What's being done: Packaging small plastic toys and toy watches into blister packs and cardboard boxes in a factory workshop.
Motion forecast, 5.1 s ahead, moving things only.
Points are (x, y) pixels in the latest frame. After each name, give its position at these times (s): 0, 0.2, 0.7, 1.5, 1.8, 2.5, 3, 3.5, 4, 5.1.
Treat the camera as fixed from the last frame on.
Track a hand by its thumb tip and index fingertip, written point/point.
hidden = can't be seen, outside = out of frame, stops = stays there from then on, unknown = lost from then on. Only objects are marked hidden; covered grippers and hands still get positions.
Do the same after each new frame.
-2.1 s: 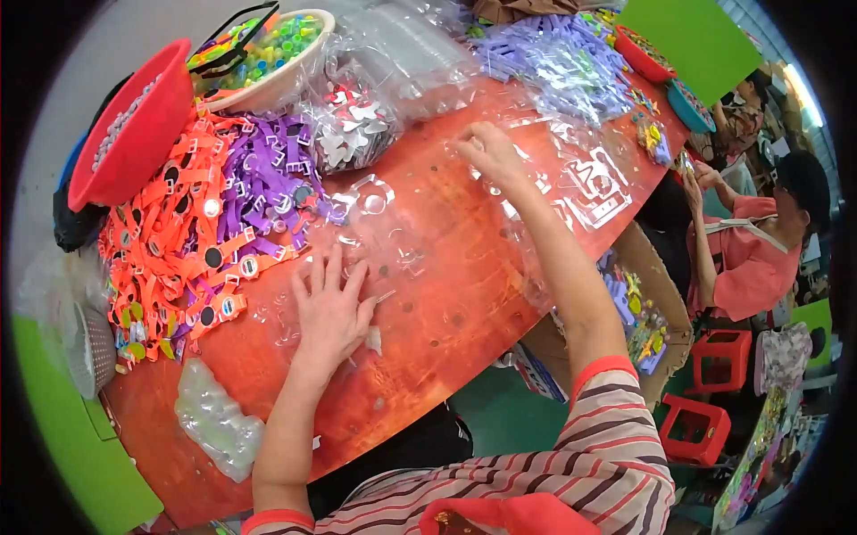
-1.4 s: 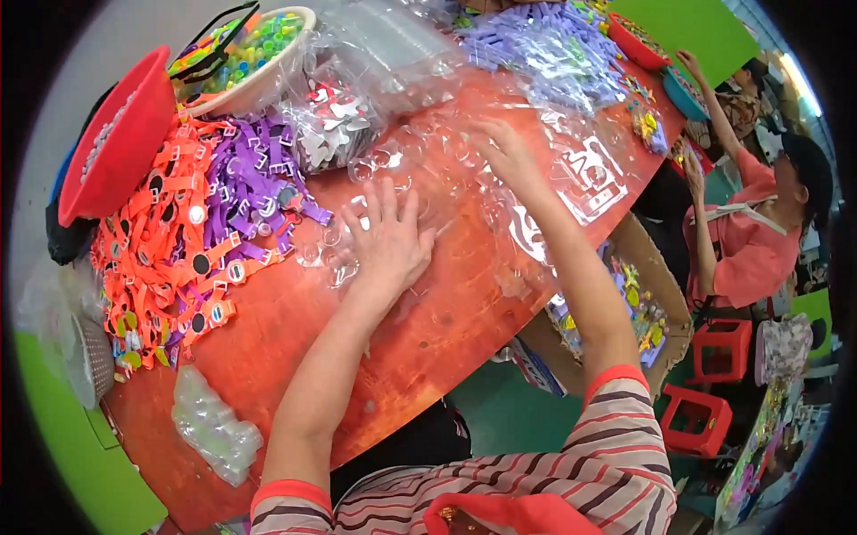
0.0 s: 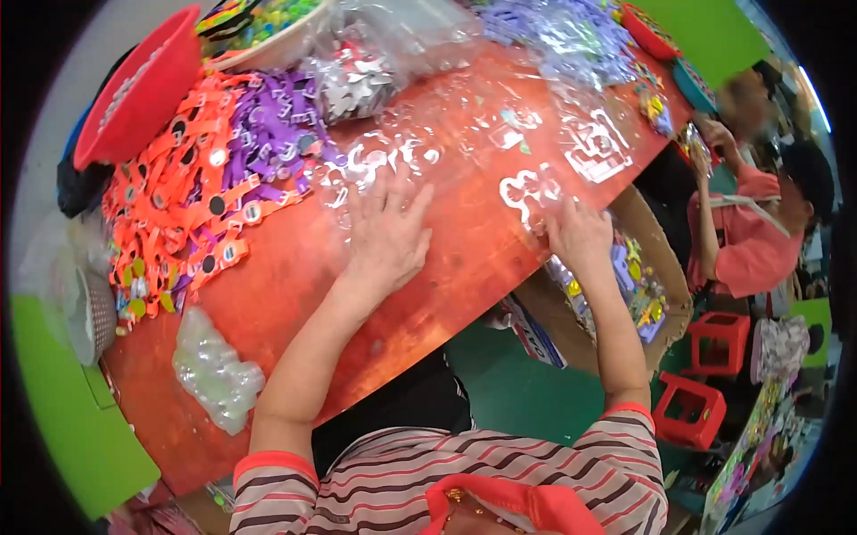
stack of clear blister trays: (217, 370) (217, 370) (217, 370) (225, 379) (234, 394) (258, 463) (284, 464) (299, 451) (282, 421) (346, 463)
clear blister tray: (368, 190) (359, 184) (344, 185) (346, 211) stops
clear blister tray: (536, 203) (542, 193) (551, 212) stops
clear blister tray: hidden hidden hidden hidden hidden hidden hidden hidden (447, 402) (473, 253)
left hand: (425, 228)/(427, 186) (399, 227)/(388, 188) (394, 226)/(379, 185) (188, 392)/(177, 373) (216, 399)/(213, 370) (267, 437)/(220, 383) (279, 431)/(237, 376) (285, 418)/(257, 374) (236, 429)/(212, 388) (338, 439)/(307, 379)
right hand: (552, 216)/(569, 209) (555, 192)/(569, 197) (405, 205)/(408, 189) (245, 351)/(236, 313) (271, 360)/(253, 329) (262, 427)/(258, 418) (282, 412)/(287, 405) (314, 407)/(313, 402) (482, 376)/(465, 400) (331, 431)/(334, 416)

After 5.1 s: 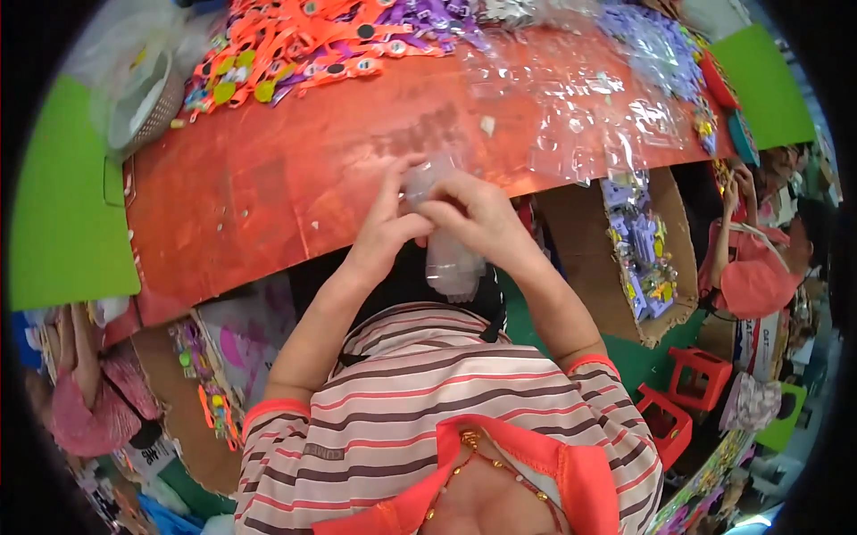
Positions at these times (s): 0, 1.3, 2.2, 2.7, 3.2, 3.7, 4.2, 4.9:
stack of clear blister trays: (446, 230) (342, 256) (390, 237) (377, 239) (367, 232) (372, 230) (233, 251) (210, 273)
clear blister tray: hidden (438, 97) (445, 154) (445, 154) (445, 154) (445, 154) hidden hidden
clear blister tray: hidden hidden hidden hidden (364, 221) (379, 225) (358, 175) (217, 212)
left hand: (430, 221)/(423, 158) (285, 247)/(284, 201) (359, 237)/(351, 178) (363, 237)/(347, 180) (332, 223)/(321, 181) (312, 229)/(303, 189) (178, 240)/(162, 228) (238, 246)/(230, 202)
right hand: (429, 209)/(432, 201) (484, 139)/(480, 131) (370, 226)/(375, 216) (371, 231)/(367, 230) (397, 212)/(390, 215) (435, 172)/(432, 178) (433, 132)/(422, 141) (282, 265)/(255, 256)

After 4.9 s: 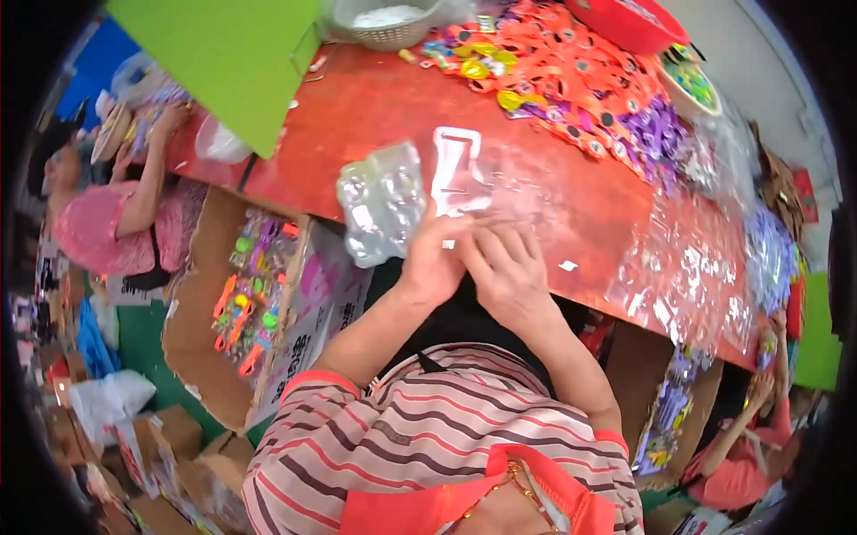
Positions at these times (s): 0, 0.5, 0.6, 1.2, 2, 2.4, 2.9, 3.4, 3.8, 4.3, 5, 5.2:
stack of clear blister trays: (383, 203) (383, 203) (383, 203) (383, 203) (383, 203) (383, 203) (383, 203) (383, 203) (399, 204) (420, 188) (449, 200) (389, 183)
clear blister tray: (485, 181) (452, 164) (419, 148) (316, 118) (337, 94) (332, 94) (325, 94) stops
left hand: (467, 218)/(472, 175) (402, 173)/(414, 150) (362, 146)/(371, 129) (289, 139)/(291, 134) (355, 111)/(338, 82) (342, 128)/(336, 98) (339, 126)/(332, 98) (356, 114)/(334, 95) (350, 185)/(332, 170) (393, 176)/(390, 150) (423, 186)/(411, 149) (353, 183)/(342, 153)
right hand: (482, 262)/(473, 238) (527, 192)/(528, 162) (511, 184)/(509, 157) (505, 213)/(496, 203) (513, 218)/(504, 210) (514, 221)/(505, 211) (512, 221)/(504, 214) (510, 221)/(503, 213) (442, 201)/(442, 173) (448, 202)/(450, 181) (463, 178)/(463, 175) (646, 146)/(638, 146)

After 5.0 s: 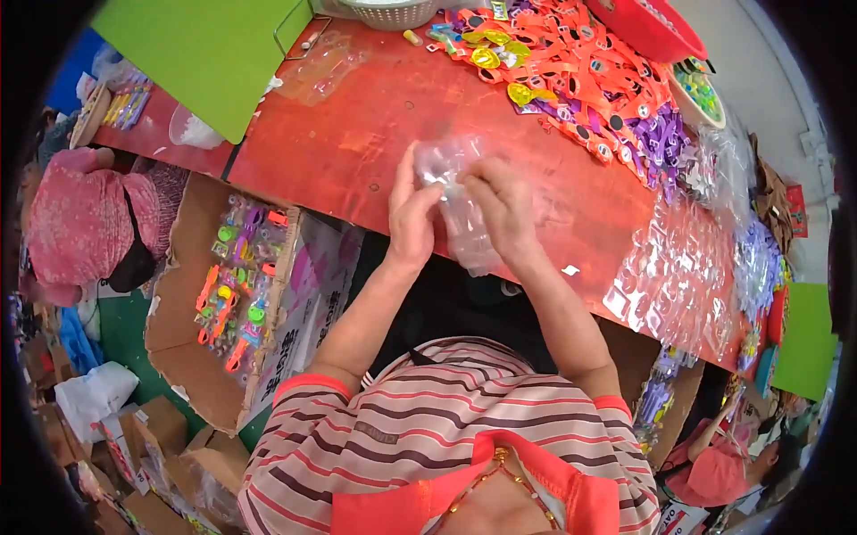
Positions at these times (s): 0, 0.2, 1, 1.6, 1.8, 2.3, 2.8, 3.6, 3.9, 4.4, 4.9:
stack of clear blister trays: (458, 201) (388, 175) (374, 163) (405, 171) (420, 185) (465, 189) (467, 195) (467, 195) (467, 195) (470, 192) (496, 223)
clear blister tray: hidden (631, 126) (375, 71) (399, 68) (385, 66) (375, 60) (364, 67) (376, 80) stops
left hand: (429, 183)/(415, 140) (348, 174)/(336, 139) (364, 101)/(377, 88) (388, 92)/(387, 69) (363, 95)/(369, 70) (312, 92)/(313, 73) (309, 94)/(316, 73) (304, 83)/(316, 67) (302, 82)/(311, 68) (435, 189)/(431, 156) (492, 217)/(486, 158)
right hand: (474, 177)/(473, 173) (663, 160)/(655, 159) (407, 185)/(401, 144) (432, 231)/(420, 194) (457, 241)/(441, 207) (488, 249)/(483, 215) (367, 101)/(358, 57) (417, 107)/(398, 95) (442, 130)/(425, 103) (465, 218)/(469, 186) (495, 201)/(492, 195)

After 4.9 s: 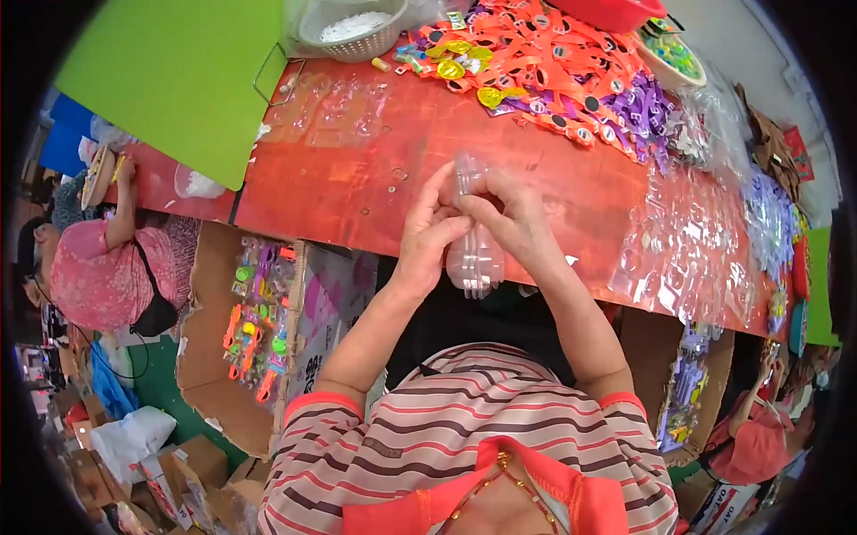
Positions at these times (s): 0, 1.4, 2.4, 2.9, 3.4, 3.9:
stack of clear blister trays: (474, 225) (472, 147) stops
clear blister tray: hidden (527, 226) (482, 275) (492, 272) (507, 277) (716, 294)
left hand: (467, 219)/(455, 165) (501, 221)/(485, 153) (481, 243)/(483, 204) (479, 252)/(484, 202) (489, 242)/(499, 207) (422, 119)/(423, 93)
right hand: (468, 204)/(467, 198) (564, 212)/(557, 213) (492, 255)/(495, 253) (498, 263)/(495, 260) (516, 251)/(516, 256) (751, 337)/(756, 314)

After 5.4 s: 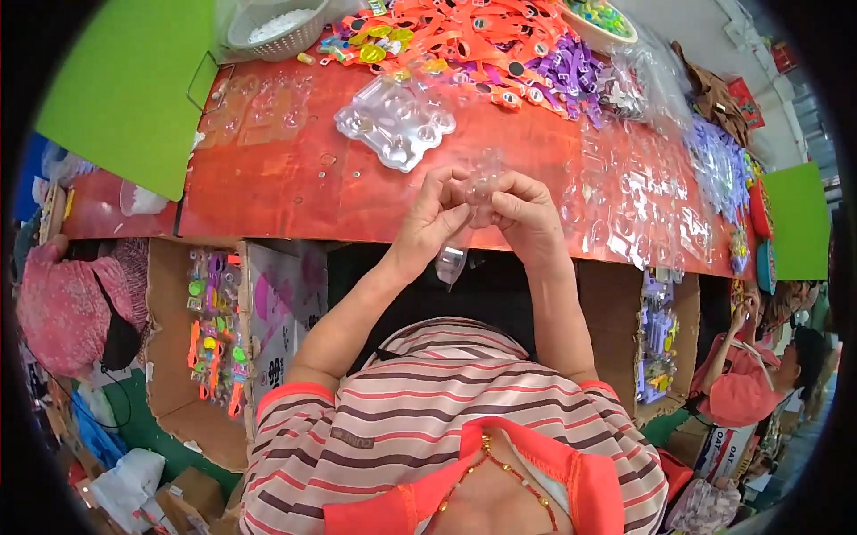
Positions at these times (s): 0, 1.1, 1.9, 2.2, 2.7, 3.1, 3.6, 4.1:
clear blister tray: (469, 217) (458, 225) (468, 218) (472, 222) (476, 224) (465, 213) (344, 226) (273, 199)
clear blister tray: hidden hidden hidden hidden hidden hidden (602, 224) (498, 219)
left hand: (468, 208)/(466, 173) (460, 190)/(460, 166) (431, 227)/(465, 206) (436, 225)/(473, 210) (438, 222)/(477, 214) (437, 261)/(444, 219) (303, 257)/(310, 242) (247, 176)/(256, 169)
right hand: (497, 193)/(491, 196) (461, 260)/(454, 269) (455, 258)/(454, 262) (461, 257)/(462, 265) (465, 259)/(460, 263) (451, 271)/(449, 270) (653, 268)/(648, 267) (544, 245)/(540, 252)

